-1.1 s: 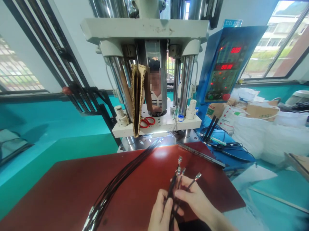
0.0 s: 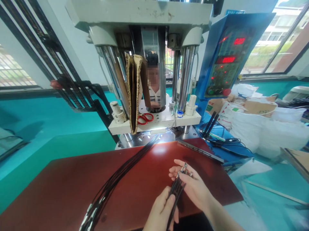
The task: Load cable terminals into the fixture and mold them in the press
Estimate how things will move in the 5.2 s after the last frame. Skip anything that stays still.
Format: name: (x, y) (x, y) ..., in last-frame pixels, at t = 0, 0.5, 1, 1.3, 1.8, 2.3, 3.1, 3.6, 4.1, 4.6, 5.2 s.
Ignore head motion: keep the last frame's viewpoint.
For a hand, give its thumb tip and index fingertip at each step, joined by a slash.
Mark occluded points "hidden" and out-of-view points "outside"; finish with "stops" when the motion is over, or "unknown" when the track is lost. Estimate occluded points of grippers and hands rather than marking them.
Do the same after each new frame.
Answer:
black cable bundle with metal terminals: (176, 191) (179, 198) (175, 203) (168, 204) (168, 221) (168, 227) (170, 228) (167, 228) (168, 228) (169, 227) (166, 223)
slotted metal fixture bar: (199, 151) (199, 151) (199, 151) (198, 154) (183, 166) (182, 167) (182, 167) (185, 166) (183, 167) (181, 165) (184, 166)
left hand: (176, 193)/(178, 199) (187, 182)/(187, 193) (185, 179)/(185, 189) (176, 173)/(173, 182) (186, 183)/(182, 189) (187, 184)/(185, 191) (183, 180)/(185, 180) (185, 182)/(183, 187) (186, 184)/(186, 188) (187, 184)/(186, 188) (185, 178)/(179, 180)
right hand: (180, 176)/(176, 165) (179, 169)/(171, 158) (185, 164)/(178, 155) (217, 166)/(212, 165) (191, 170)/(183, 170) (191, 174)/(183, 169) (190, 175)/(182, 170) (193, 173)/(185, 169) (191, 174)/(185, 169) (189, 175)/(183, 170) (192, 175)/(186, 170)

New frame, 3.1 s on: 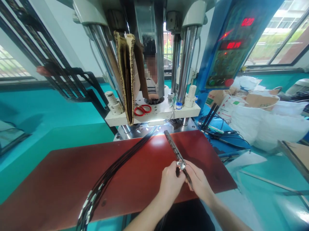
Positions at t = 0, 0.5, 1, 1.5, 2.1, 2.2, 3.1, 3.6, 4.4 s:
black cable bundle with metal terminals: (167, 212) (164, 210) (165, 211) (165, 209) (163, 206) (164, 205) (162, 203) (163, 202) (165, 198)
left hand: (180, 170)/(181, 170) (181, 171)/(179, 176) (183, 173)/(183, 177) (183, 173)/(182, 177) (182, 168)/(176, 170) (184, 169)/(178, 171) (177, 161)/(173, 167) (181, 165)/(174, 167) (171, 158)/(173, 163)

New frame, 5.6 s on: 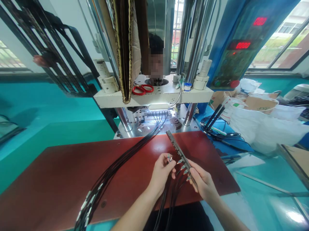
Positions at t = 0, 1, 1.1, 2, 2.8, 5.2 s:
black cable bundle with metal terminals: (168, 200) (166, 197) (166, 197) (167, 191) (167, 191) (166, 157)
black cable bundle with white labels: (111, 171) (111, 171) (111, 171) (111, 171) (111, 171) (126, 153)
slotted metal fixture bar: (182, 159) (177, 161) (176, 161) (176, 160) (175, 160) (158, 142)
left hand: (177, 160)/(174, 162) (175, 159)/(168, 166) (175, 158)/(169, 166) (166, 154)/(166, 161) (168, 155)/(165, 162) (150, 136)/(151, 133)
right hand: (190, 168)/(185, 160) (187, 170)/(180, 162) (186, 170)/(180, 162) (188, 168)/(182, 163) (185, 170)/(179, 161) unknown

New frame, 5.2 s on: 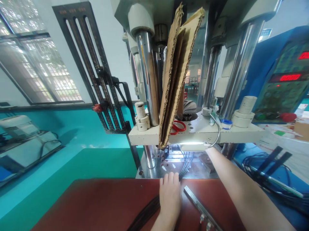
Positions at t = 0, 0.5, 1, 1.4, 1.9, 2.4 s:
black cable bundle with white labels: (151, 209) (150, 210) (159, 217) outside outside outside
slotted metal fixture bar: hidden hidden hidden (190, 169) (230, 187) (254, 220)
left hand: (177, 182)/(178, 177) (177, 182)/(180, 176) (190, 196)/(194, 187) (212, 204)/(222, 209) outside outside

